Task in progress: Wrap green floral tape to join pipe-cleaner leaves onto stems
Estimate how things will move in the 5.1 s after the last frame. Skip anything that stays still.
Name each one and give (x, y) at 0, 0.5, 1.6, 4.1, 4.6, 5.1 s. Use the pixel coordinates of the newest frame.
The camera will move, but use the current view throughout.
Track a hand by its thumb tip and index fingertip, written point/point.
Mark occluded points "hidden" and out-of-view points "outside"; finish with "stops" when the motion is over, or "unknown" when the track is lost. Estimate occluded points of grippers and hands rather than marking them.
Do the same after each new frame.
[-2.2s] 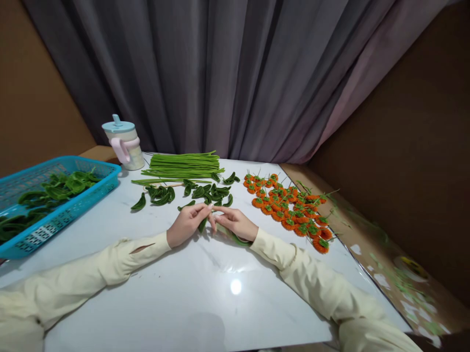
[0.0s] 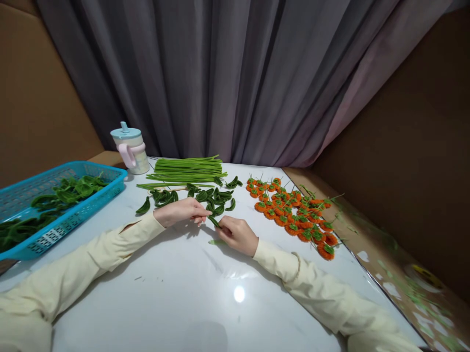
dark green pipe-cleaner leaf: (214, 221) (214, 220) (213, 227) (208, 213) (200, 213) (207, 214)
green floral tape roll: (245, 246) (245, 246) (245, 246) (245, 246) (245, 246) (228, 252)
left hand: (216, 213)/(200, 225) (212, 208)/(206, 223) (211, 223)/(197, 226) (207, 217)/(212, 213) (208, 217)/(208, 217) (208, 212)/(204, 206)

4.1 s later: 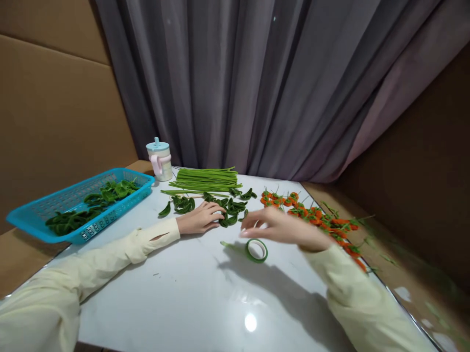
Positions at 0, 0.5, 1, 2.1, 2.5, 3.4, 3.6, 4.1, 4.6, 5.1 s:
dark green pipe-cleaner leaf: (222, 221) (214, 221) (220, 222) (222, 231) (224, 235) (217, 227) (217, 226) (219, 230) (221, 234) (220, 234)
green floral tape roll: (256, 250) (256, 250) (239, 259) (245, 254) (245, 255) (243, 251) stops
left hand: (220, 225)/(225, 221) (221, 225)/(221, 225) (222, 219)/(218, 214) (220, 235)/(226, 230) (216, 237)/(229, 235) (222, 238)/(233, 233) (221, 235)/(231, 232) (221, 237)/(231, 235) (223, 236)/(229, 236) (225, 236)/(227, 238)

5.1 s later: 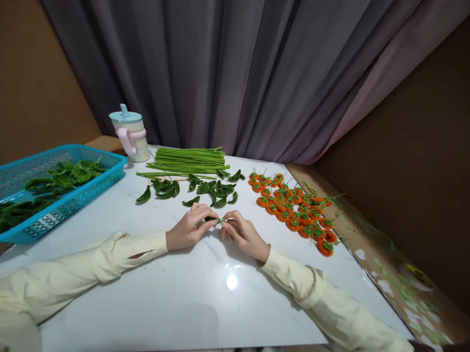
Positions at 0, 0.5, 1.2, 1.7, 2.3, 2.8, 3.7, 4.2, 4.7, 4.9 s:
dark green pipe-cleaner leaf: (211, 219) (211, 216) (212, 214) (212, 215) (215, 220) (213, 228) (205, 229) (205, 235) (202, 242) (204, 238)
green floral tape roll: (236, 238) (234, 237) hidden hidden (237, 238) (243, 235) (251, 231) stops
left hand: (216, 221)/(218, 223) (216, 217)/(219, 220) (216, 216)/(219, 215) (217, 216)/(220, 217) (221, 217)/(220, 219) (219, 226)/(220, 228) (222, 223)/(221, 224) (218, 230)/(217, 237) (217, 242)/(210, 248) (220, 233)/(211, 244)
right hand: (224, 224)/(224, 223) (227, 219)/(222, 217) (225, 219)/(224, 219) (224, 220)/(224, 220) (224, 221)/(220, 221) (223, 230)/(218, 228) (228, 232)/(221, 234) (224, 235)/(220, 237) (221, 247)/(217, 245) (223, 244)/(218, 246)

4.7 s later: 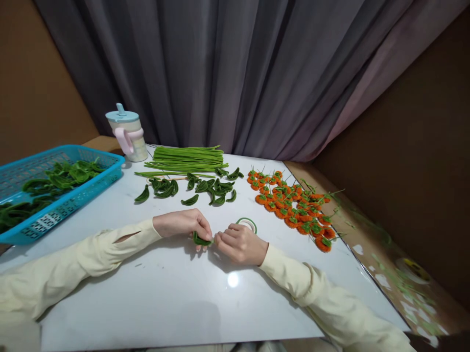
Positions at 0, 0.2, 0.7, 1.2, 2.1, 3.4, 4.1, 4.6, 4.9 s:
dark green pipe-cleaner leaf: (201, 240) (203, 236) (207, 230) (211, 224) (209, 219) (210, 225) (210, 224) (213, 223) (214, 222)
green floral tape roll: (246, 227) (246, 227) (234, 233) hidden hidden hidden (234, 229) (237, 229) (238, 229)
left hand: (215, 239)/(209, 246) (219, 231)/(210, 241) (215, 224)/(225, 223) (219, 226)/(216, 229) (221, 225)/(218, 225) (225, 221)/(215, 230) (232, 219)/(222, 218) (228, 217)/(222, 222) (226, 217)/(221, 223)
right hand: (220, 244)/(215, 242) (221, 241)/(217, 243) (222, 226)/(225, 232) (219, 233)/(217, 238) (223, 226)/(219, 229) (227, 223)/(223, 226) (223, 219)/(222, 223) (222, 223)/(224, 226) (224, 221)/(223, 227)

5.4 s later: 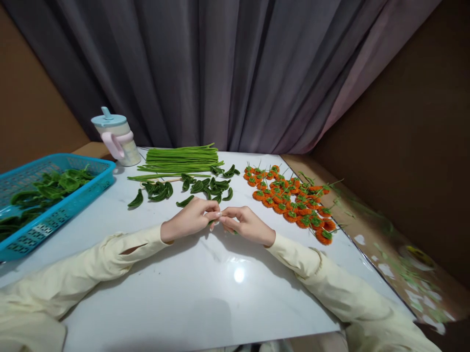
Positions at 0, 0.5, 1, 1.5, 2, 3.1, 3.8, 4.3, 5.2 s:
dark green pipe-cleaner leaf: (210, 222) (211, 217) (213, 213) (214, 208) (216, 201) (220, 170) (226, 197) (222, 203) (221, 168)
left hand: (221, 214)/(216, 224) (218, 212)/(215, 223) (217, 220)/(218, 231) (222, 198)/(220, 207) (214, 186)/(221, 193) (229, 161)/(226, 164) (241, 189)/(241, 194) (223, 196)/(215, 200) (222, 154)/(221, 158)
right hand: (220, 218)/(218, 227) (221, 219)/(224, 230) (226, 218)/(224, 226) (218, 219)/(212, 205) (217, 220)/(212, 212) (219, 218)/(212, 210) (226, 205)/(220, 196) (221, 212)/(223, 218) (236, 214)/(218, 201)

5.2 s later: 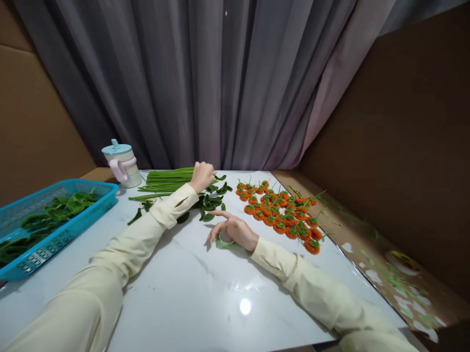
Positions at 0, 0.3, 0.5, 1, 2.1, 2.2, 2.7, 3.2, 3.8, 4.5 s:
green floral tape roll: (226, 240) (226, 240) (226, 240) (226, 240) (229, 249) (229, 250) (227, 247) stops
dark green pipe-cleaner leaf: hidden hidden hidden (202, 213) (199, 207) (200, 215) (197, 222) (193, 229) (201, 238) (200, 228)
left hand: (214, 173)/(213, 177) (221, 181)/(220, 175) (215, 185)/(222, 173) (194, 207)/(185, 213) (199, 213)/(202, 201) (196, 218)/(201, 206) (198, 227)/(195, 222) (200, 218)/(199, 222) (203, 230)/(201, 231) (201, 230)/(201, 225)
right hand: (224, 225)/(208, 215) (229, 240)/(210, 228) (227, 242)/(208, 230) (228, 249)/(210, 255) (212, 232)/(212, 237) (211, 232)/(211, 237) (210, 225)/(212, 228) (208, 228)/(211, 232) (207, 230)/(206, 235) (211, 223)/(211, 227)

